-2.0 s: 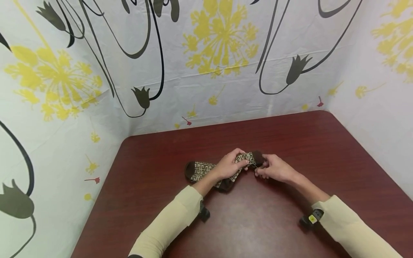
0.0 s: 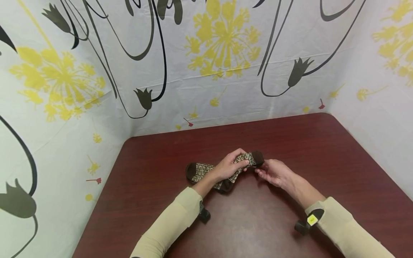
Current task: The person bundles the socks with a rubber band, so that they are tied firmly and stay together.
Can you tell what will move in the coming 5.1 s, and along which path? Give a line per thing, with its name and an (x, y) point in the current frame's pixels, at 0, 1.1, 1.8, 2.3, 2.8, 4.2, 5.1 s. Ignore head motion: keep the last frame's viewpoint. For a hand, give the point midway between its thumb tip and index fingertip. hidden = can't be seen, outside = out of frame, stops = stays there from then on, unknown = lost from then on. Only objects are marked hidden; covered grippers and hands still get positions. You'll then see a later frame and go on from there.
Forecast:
left hand: (253, 160) (253, 159) (255, 167) (253, 171) (252, 172) (257, 169) (256, 178)
right hand: (261, 162) (261, 159) (260, 164) (260, 170) (261, 174) (258, 173) (258, 178)

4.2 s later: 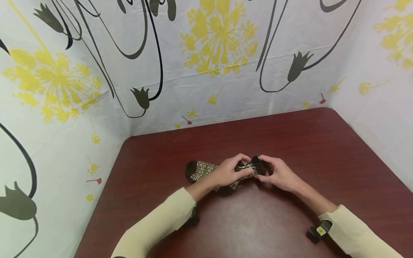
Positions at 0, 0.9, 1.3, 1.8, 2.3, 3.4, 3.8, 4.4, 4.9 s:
left hand: (256, 167) (255, 176) (253, 166) (252, 161) (250, 155) (249, 155) (249, 157) (249, 158) (250, 161)
right hand: (258, 171) (257, 176) (250, 169) (249, 165) (252, 158) (251, 155) (251, 157) (253, 159) (249, 164)

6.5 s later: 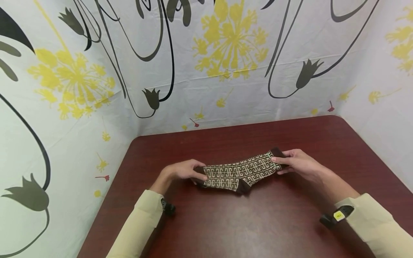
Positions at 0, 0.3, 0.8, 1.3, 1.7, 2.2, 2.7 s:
pair of brown patterned socks: (239, 173) (239, 169) (238, 163) stops
left hand: (212, 176) (208, 166) (205, 159) (204, 157) (204, 157) (201, 154) (201, 154)
right hand: (274, 160) (275, 158) (275, 154) (277, 150) (278, 149) stops

